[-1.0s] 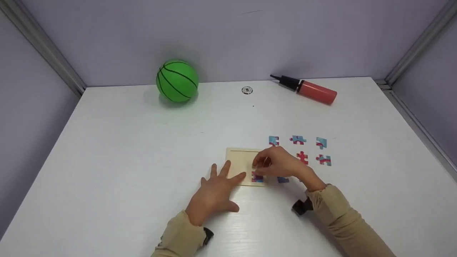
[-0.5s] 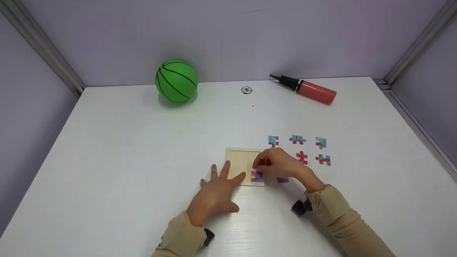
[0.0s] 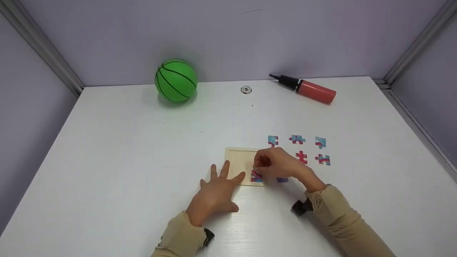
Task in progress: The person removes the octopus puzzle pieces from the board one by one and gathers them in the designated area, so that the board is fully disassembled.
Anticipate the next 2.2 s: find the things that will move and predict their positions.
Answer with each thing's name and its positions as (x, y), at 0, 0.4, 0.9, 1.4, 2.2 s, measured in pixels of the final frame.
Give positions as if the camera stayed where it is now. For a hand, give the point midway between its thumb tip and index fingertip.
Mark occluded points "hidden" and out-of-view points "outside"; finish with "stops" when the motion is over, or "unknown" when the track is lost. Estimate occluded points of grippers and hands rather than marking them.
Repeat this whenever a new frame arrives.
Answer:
blue, red and purple jigsaw piece: (256, 176) (257, 175) (259, 173) (290, 168) (330, 178)
right hand: (256, 168) (256, 168) (260, 164) (290, 161) (326, 170)

